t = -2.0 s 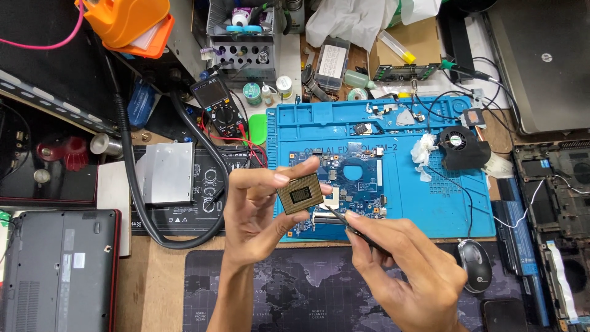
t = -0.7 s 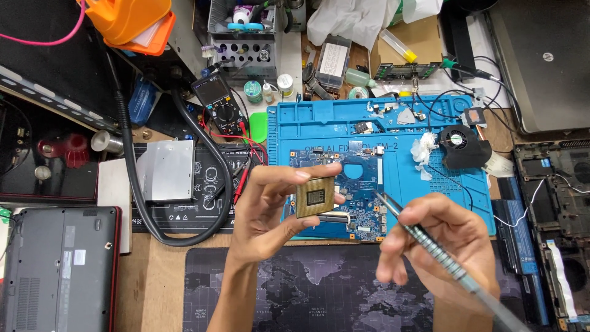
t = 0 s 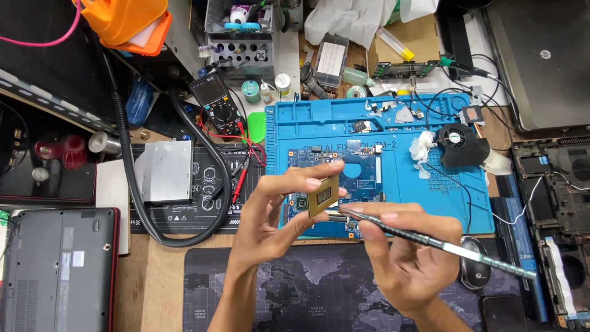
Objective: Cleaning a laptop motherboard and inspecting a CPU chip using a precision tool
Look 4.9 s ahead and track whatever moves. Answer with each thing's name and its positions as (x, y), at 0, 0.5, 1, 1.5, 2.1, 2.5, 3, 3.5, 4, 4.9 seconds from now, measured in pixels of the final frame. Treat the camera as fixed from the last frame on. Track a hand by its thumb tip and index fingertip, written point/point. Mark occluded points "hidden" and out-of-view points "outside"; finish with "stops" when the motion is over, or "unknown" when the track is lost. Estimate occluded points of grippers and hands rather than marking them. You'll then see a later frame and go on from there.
slim metal precision tool: (433, 243) (431, 248) (427, 224) (433, 227) (433, 235) (433, 243) (426, 245) (437, 247) (443, 249) (455, 231)
left hand: (312, 213)/(313, 191) (317, 214)/(315, 193) (319, 215)/(327, 199) (317, 213)/(323, 192) (319, 215)/(324, 190) (319, 214)/(326, 188) (322, 217)/(329, 181) (321, 215)/(324, 185) (324, 215)/(319, 172) (326, 223)/(323, 185)
right hand: (365, 226)/(394, 220) (364, 227)/(390, 224) (366, 224)/(388, 209) (371, 226)/(392, 212) (365, 230)/(388, 217) (362, 234)/(386, 223) (356, 238)/(373, 225) (361, 240)/(384, 230) (380, 258)/(391, 230) (396, 238)/(407, 221)

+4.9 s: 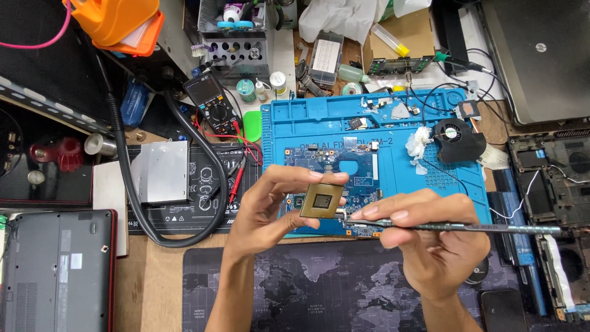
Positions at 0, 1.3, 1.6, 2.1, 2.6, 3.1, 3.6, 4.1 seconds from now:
slim metal precision tool: (447, 227) (429, 233) (429, 238) (434, 240) (426, 228) (429, 233) (424, 232) (422, 239)
left hand: (319, 221)/(315, 183) (315, 210)/(313, 179) (321, 216)/(312, 180) (316, 212)/(315, 182) (316, 208)/(317, 183) (318, 211)/(313, 176) (315, 207)/(313, 177) (318, 211)/(317, 184)
right hand: (388, 234)/(400, 217) (363, 240)/(391, 217) (356, 238)/(385, 219) (363, 240)/(388, 223) (357, 237)/(387, 215) (357, 231)/(384, 218) (355, 229)/(382, 218) (354, 239)/(374, 225)

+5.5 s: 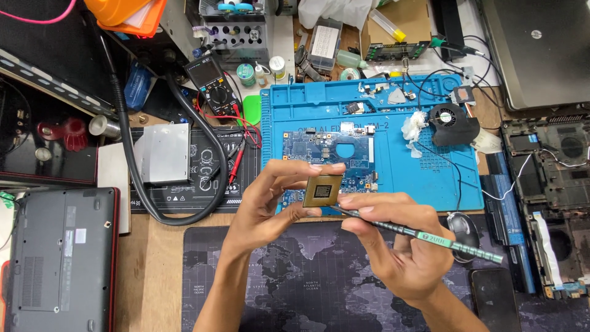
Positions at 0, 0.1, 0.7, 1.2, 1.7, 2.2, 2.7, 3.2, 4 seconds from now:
square CPU chip: (323, 191) (323, 191) (322, 196) (326, 215) (327, 225) (328, 224) (330, 227) (328, 233) (322, 252)
slim metal precision tool: (415, 233) (415, 234) (429, 233) (445, 274) (428, 293) (418, 296) (392, 289) (412, 289) (438, 293)
left hand: (310, 199)/(314, 176) (311, 201)/(315, 175) (314, 209)/(313, 181) (323, 231)/(317, 192) (315, 244)/(318, 205) (321, 249)/(318, 202) (324, 247)/(324, 201) (317, 247)/(315, 214) (309, 266)/(315, 212)
right hand: (350, 225)/(369, 213) (349, 226)/(368, 214) (360, 232)/(382, 219) (378, 275)/(405, 249) (372, 291)/(393, 270) (369, 298)/(390, 275) (363, 310)/(402, 290) (412, 306)/(436, 303) (426, 278)/(425, 272)

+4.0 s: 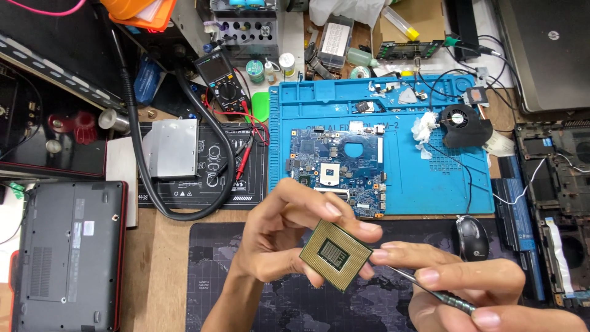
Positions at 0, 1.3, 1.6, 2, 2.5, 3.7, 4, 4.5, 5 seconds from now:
square CPU chip: (335, 255) (339, 280) (339, 282) (339, 283) (342, 290) (347, 285) (346, 283) stops
slim metal precision tool: (452, 300) (449, 301) (451, 305) (453, 308) (455, 313) (410, 330) (418, 330) stops
left hand: (321, 269)/(329, 214) (325, 311)/(320, 248) (324, 314)/(319, 249) (314, 294)/(321, 260) (329, 302)/(326, 253) (332, 303)/(322, 267) (329, 296)/(323, 263) (330, 294)/(321, 260) (336, 298)/(322, 260)
right hand: (440, 284)/(439, 278) (441, 291)/(459, 291) (445, 300)/(456, 293) (457, 316)/(452, 283) (457, 324)/(439, 287) outside/(421, 318) outside/(418, 309) outside/(409, 304) outside/(408, 305)

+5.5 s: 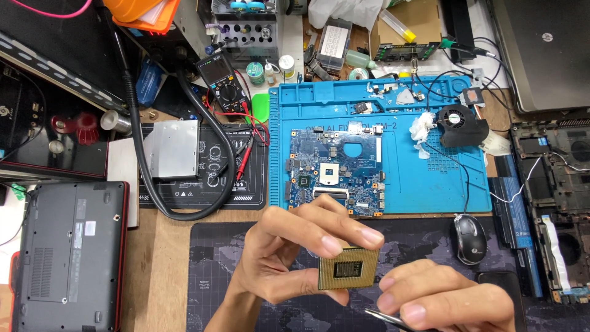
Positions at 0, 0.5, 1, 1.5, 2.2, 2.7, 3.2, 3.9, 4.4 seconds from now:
square CPU chip: (348, 269) (331, 166) (334, 171) (334, 174) (330, 175) stops
slim metal precision tool: (396, 322) (406, 169) (416, 176) stops
left hand: (343, 294)/(325, 250) (336, 181)/(331, 146) (331, 183)/(339, 158) (330, 186)/(341, 158) (329, 196)/(320, 170) stops
right hand: (431, 329)/(418, 312) (391, 172)/(394, 151) (401, 181)/(413, 164) (343, 187)/(344, 163) (341, 184)/(340, 167) (339, 183)/(339, 167) (340, 186)/(337, 170) (343, 190)/(338, 179) (340, 182)/(338, 166)

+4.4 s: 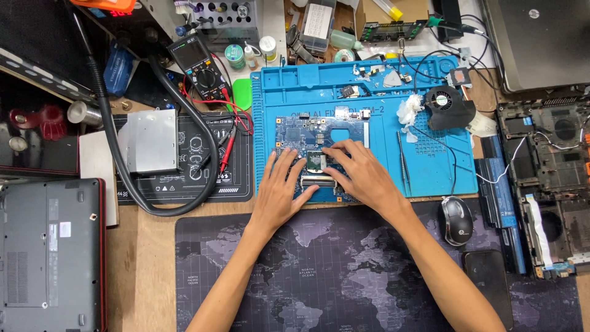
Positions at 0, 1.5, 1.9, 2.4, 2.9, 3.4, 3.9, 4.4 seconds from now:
left hand: (319, 185)/(307, 160) (318, 185)/(310, 161) (318, 186)/(310, 162) (319, 186)/(308, 160) (318, 186)/(310, 162) (319, 186)/(311, 162) (319, 185)/(311, 162) (305, 173)/(293, 150)
right hand: (327, 169)/(325, 153) (329, 169)/(326, 153) (334, 172)/(325, 164) (328, 169)/(325, 153) (327, 168)/(326, 153) (328, 170)/(326, 153) (339, 170)/(327, 163) (357, 166)/(358, 144)

